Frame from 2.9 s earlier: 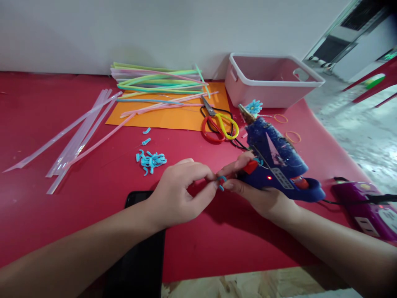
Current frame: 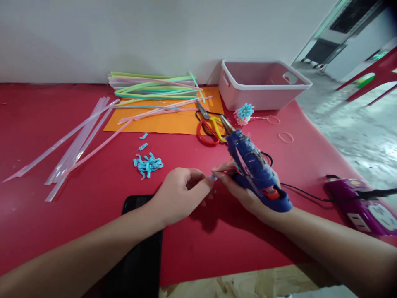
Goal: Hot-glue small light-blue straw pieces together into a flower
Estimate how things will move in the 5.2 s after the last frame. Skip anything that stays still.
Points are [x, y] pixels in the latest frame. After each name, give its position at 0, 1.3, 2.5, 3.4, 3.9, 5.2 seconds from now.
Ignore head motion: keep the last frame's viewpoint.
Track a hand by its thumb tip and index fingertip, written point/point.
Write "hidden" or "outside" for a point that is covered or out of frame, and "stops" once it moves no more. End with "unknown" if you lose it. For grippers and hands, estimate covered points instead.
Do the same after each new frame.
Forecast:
small light-blue straw piece: [214, 176] [198, 151] stops
left hand: [213, 181]/[211, 197] [194, 160]/[197, 173] [194, 162]/[193, 178] stops

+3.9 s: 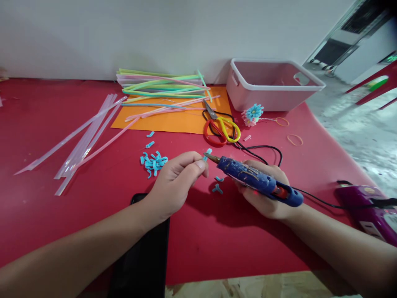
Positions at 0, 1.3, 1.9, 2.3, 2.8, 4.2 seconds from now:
blue hot glue gun: [255, 179] [255, 179] [256, 183] [254, 180] [259, 181] [288, 157]
small light-blue straw piece: [207, 154] [207, 152] [208, 153] [207, 152] [208, 155] [223, 176]
left hand: [202, 162]/[202, 178] [202, 160]/[202, 177] [203, 161]/[204, 177] [202, 160]/[203, 176] [204, 164]/[203, 179] [218, 181]/[208, 191]
right hand: [241, 189]/[243, 188] [241, 188]/[243, 188] [241, 190]/[243, 190] [242, 189]/[243, 188] [242, 190]/[244, 186] [244, 175]/[245, 170]

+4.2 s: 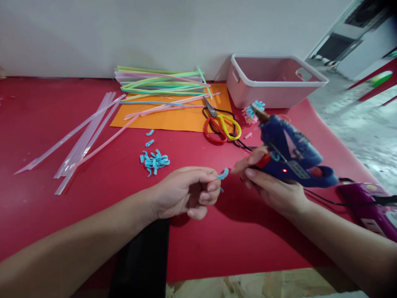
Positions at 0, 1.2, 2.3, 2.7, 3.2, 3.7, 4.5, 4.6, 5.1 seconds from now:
blue hot glue gun: [289, 154] [270, 149] [272, 150] [268, 149] [274, 147] [256, 173] [252, 172] stops
small light-blue straw piece: [223, 174] [230, 184] [231, 187] [231, 189] [232, 181] [205, 144] stops
left hand: [218, 179]/[208, 189] [229, 189]/[229, 180] [231, 197]/[229, 192] [225, 195]/[229, 195] [226, 183]/[227, 192] [210, 152]/[200, 160] [211, 153]/[202, 160] stops
right hand: [245, 173]/[245, 168] [235, 176]/[240, 167] [234, 176]/[241, 167] [233, 178]/[241, 166] [238, 170]/[242, 162] [236, 182]/[240, 177] stops

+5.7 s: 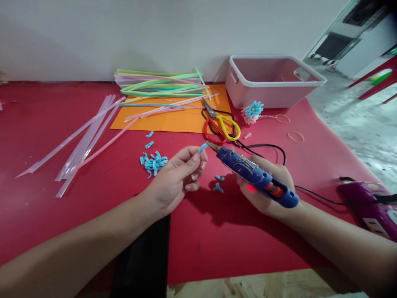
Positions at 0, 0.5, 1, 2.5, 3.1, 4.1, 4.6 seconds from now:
blue hot glue gun: [251, 172] [252, 173] [250, 173] [254, 170] [252, 174] [275, 151] [270, 152]
small light-blue straw piece: [203, 147] [205, 147] [203, 148] [204, 148] [203, 151] [219, 164] [230, 184]
left hand: [210, 155]/[202, 162] [209, 157]/[202, 165] [210, 157]/[201, 164] [210, 157]/[202, 165] [208, 156]/[202, 166] [216, 167]/[217, 178] [224, 183]/[225, 194]
right hand: [239, 183]/[243, 180] [238, 183]/[241, 178] [239, 183]/[242, 182] [240, 182]/[241, 178] [241, 183]/[242, 183] [235, 169]/[238, 169] [235, 176]/[237, 172]

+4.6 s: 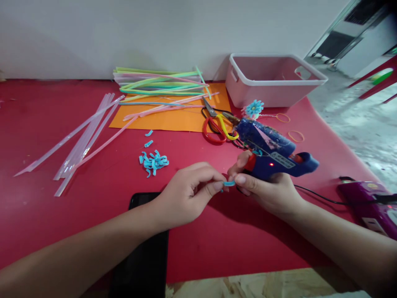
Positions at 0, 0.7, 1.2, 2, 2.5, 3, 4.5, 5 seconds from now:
blue hot glue gun: [270, 151] [261, 146] [260, 146] [266, 173] [257, 176] [258, 179] [263, 178] [265, 176]
small light-blue straw piece: [229, 184] [234, 185] [232, 184] [202, 147] [204, 149] [207, 150] [208, 152] [207, 155]
left hand: [224, 182]/[224, 194] [233, 190]/[227, 192] [229, 189]/[227, 196] [200, 155]/[203, 162] [200, 154]/[203, 164] [205, 156]/[207, 165] [206, 159]/[206, 168] [207, 159]/[206, 167]
right hand: [235, 176]/[237, 171] [235, 173]/[236, 162] [235, 172]/[236, 162] [241, 180]/[241, 182] [245, 185]/[244, 184] [244, 187]/[246, 187] [246, 185]/[247, 182] [249, 184]/[246, 179]

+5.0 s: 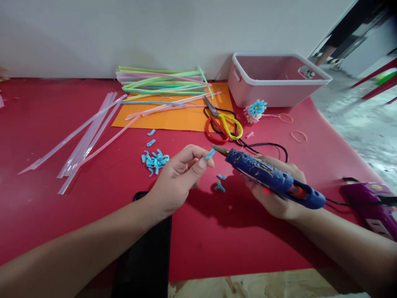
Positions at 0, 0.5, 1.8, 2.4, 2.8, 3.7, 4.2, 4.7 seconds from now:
right hand: [252, 184]/[249, 179] [247, 186]/[247, 183] [250, 185]/[248, 181] [249, 184]/[253, 183] [250, 183]/[258, 186] [248, 187]/[250, 186] [246, 186]/[247, 183] [247, 185]/[248, 181]

